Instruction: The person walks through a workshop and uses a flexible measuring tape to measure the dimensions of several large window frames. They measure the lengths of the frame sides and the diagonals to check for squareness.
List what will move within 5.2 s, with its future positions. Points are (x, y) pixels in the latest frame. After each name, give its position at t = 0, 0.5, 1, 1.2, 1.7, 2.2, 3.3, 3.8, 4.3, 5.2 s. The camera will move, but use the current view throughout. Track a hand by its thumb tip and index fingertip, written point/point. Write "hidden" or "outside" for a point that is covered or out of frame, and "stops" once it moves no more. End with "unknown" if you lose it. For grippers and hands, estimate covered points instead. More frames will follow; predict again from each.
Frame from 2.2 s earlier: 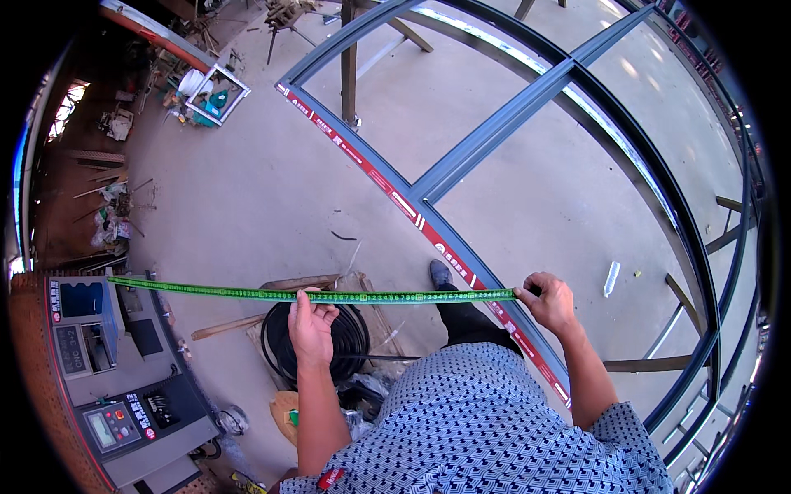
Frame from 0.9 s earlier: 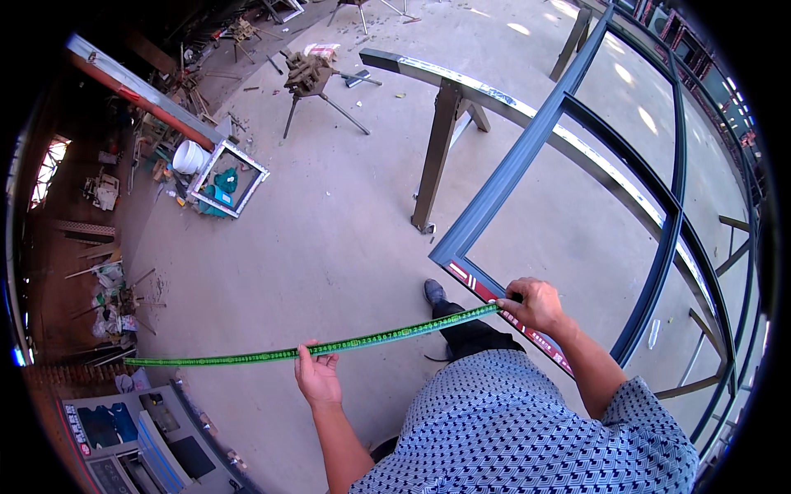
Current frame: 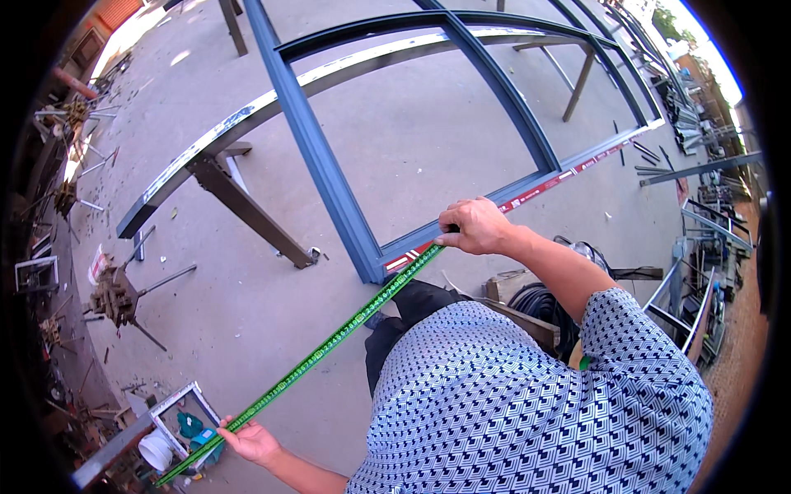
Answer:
green tape measure: (331, 342) (431, 286) (509, 196) (509, 177) (515, 153) (507, 115) (531, 195) (538, 199) (554, 194) (563, 183)
left hand: (218, 431)/(223, 421) (188, 400)/(195, 390) (239, 324)/(245, 315) (248, 291)/(256, 284) (269, 278)/(275, 272) (448, 217)/(451, 217) (477, 209)/(489, 216) (480, 212)/(493, 220) (468, 224)/(476, 235) (446, 229)/(451, 239)
right hand: (443, 242)/(455, 234) (545, 220)/(554, 217) (605, 175)/(613, 178) (608, 174)/(615, 178) (607, 162)/(613, 166) (629, 167)/(632, 175) (675, 204)/(681, 210) (677, 205)/(684, 212) (676, 217)/(681, 225) (666, 228)/(670, 236)

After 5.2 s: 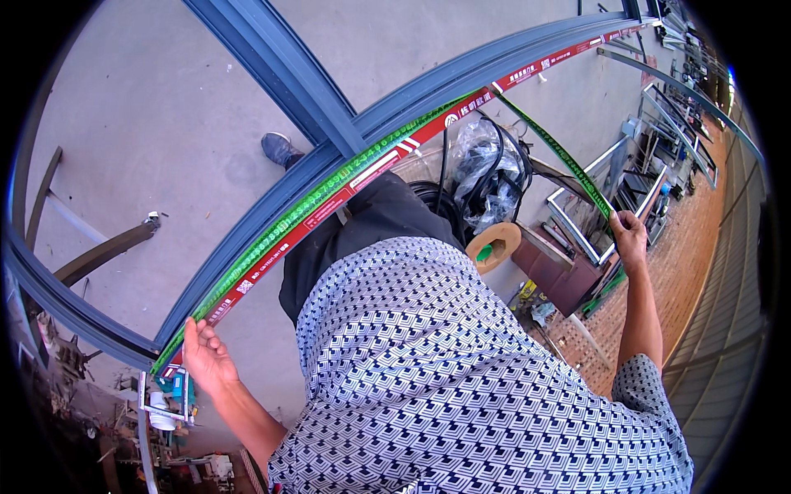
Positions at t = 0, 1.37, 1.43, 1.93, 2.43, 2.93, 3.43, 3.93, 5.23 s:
green tape measure: (395, 136) (387, 132) (388, 132) (385, 137) (373, 141) (372, 148) (355, 152) (186, 30) hidden
right hand: (613, 212)/(615, 224) (608, 213)/(610, 223) (608, 213)/(610, 222) (609, 209)/(611, 220) (608, 209)/(611, 219) (605, 209)/(608, 220) (598, 192)/(602, 202) (618, 124)/(618, 139) (594, 6)/(595, 22)

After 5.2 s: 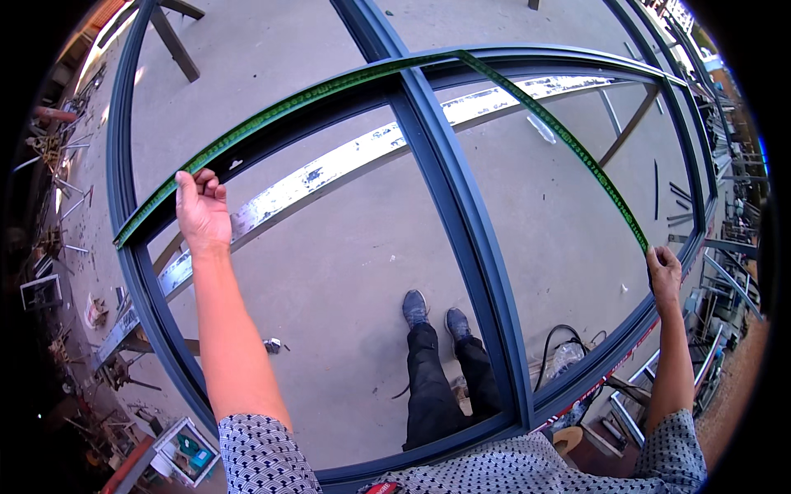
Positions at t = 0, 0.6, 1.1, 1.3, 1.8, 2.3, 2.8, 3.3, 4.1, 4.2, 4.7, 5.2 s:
green tape measure: (402, 64) (438, 61) (449, 60) (452, 60) (451, 58) (445, 59) (441, 60) (502, 51) (674, 213) (678, 207) (700, 212) (707, 194)
left hand: (180, 172)/(196, 172) (176, 175)/(192, 178) (172, 175)/(190, 178) (173, 177)/(189, 178) (172, 175)/(190, 177) (173, 175)/(190, 178) (175, 173)/(192, 175) (151, 184)/(170, 184) (403, 278)/(429, 273) (473, 246)/(493, 244) (649, 168)/(648, 179) (675, 153)/(672, 159)
right hand: (652, 248)/(651, 259) (646, 252)/(647, 266) (645, 253)/(645, 268) (645, 252)/(644, 267) (644, 255)/(644, 269) (645, 258)/(646, 271) (644, 262)/(645, 274) (650, 271)/(648, 281) (668, 341)/(665, 343) (664, 346)/(661, 349) (655, 367)/(651, 371) (679, 345)/(676, 351)

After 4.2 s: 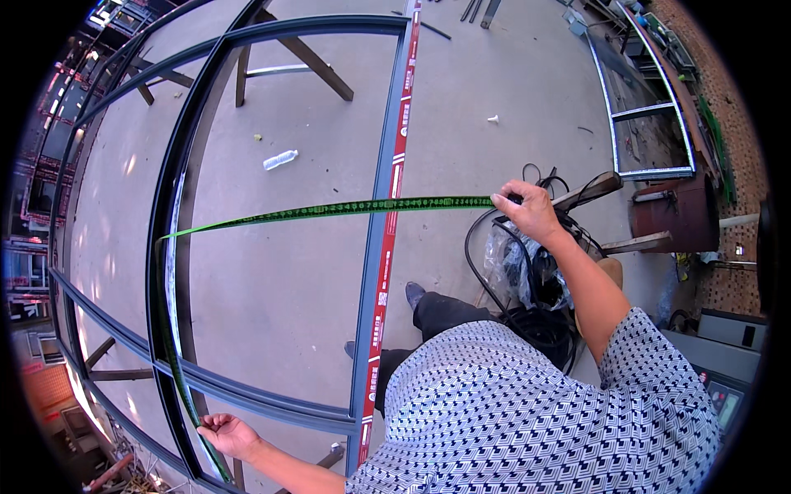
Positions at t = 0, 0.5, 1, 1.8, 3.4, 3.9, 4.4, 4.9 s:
green tape measure: (222, 225) (322, 70) (361, 3) outside outside outside stops
left hand: (198, 429)/(202, 419) (191, 259)/(205, 250) (249, 99)/(261, 97) (348, 12)/(355, 14) (409, 3)/(415, 4) (406, 4)/(412, 7) stops
right hand: (497, 198)/(505, 199) (549, 194)/(554, 200) (564, 120)/(570, 129) (556, 26)/(563, 32) outside outside stops

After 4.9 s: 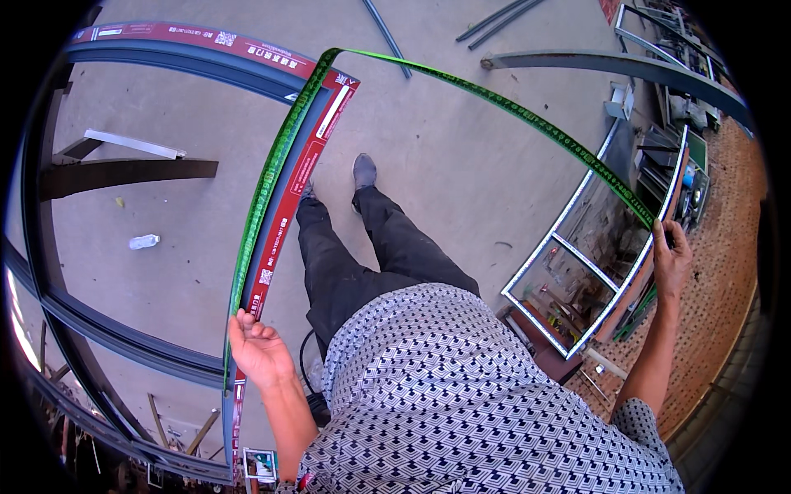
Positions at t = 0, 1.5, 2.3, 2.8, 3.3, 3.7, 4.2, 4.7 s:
green tape measure: (358, 52) (352, 65) outside hidden hidden hidden hidden hidden
left hand: (230, 318)/(238, 313) (225, 321)/(233, 316) (112, 283)/(123, 269) (31, 215)/(38, 201) (31, 210)/(36, 199) (31, 218)/(37, 208) stops
right hand: (658, 223)/(660, 229) (652, 215)/(653, 216) (613, 119)/(618, 132) outside outside outside outside outside

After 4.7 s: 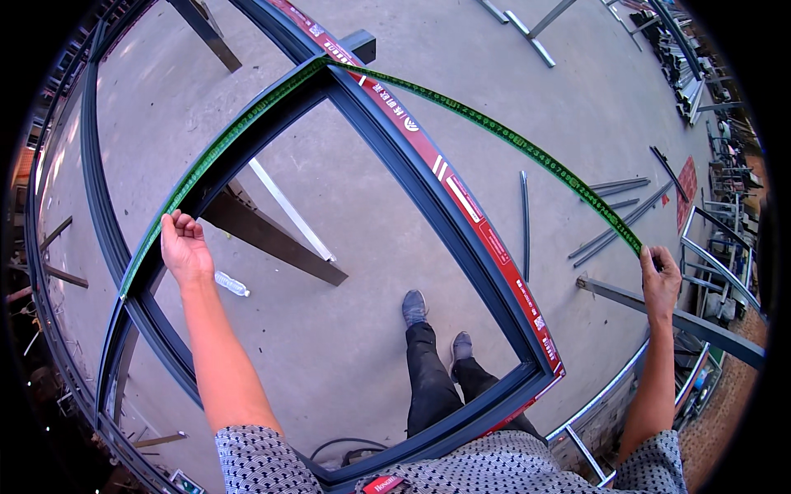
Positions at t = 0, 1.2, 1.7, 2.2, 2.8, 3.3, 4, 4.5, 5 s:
green tape measure: (344, 65) (367, 53) (425, 73) (509, 232) (540, 221) outside outside outside outside
left hand: (164, 214)/(177, 212) (161, 217)/(173, 215) (134, 241)/(148, 234) (123, 351)/(134, 326) (406, 183)/(411, 174) outside outside outside outside
right hand: (646, 246)/(648, 261) (635, 235)/(637, 250) (630, 251)/(631, 262) (636, 279)/(638, 282) (643, 249)/(644, 251) (612, 104)/(614, 110) outside outside outside

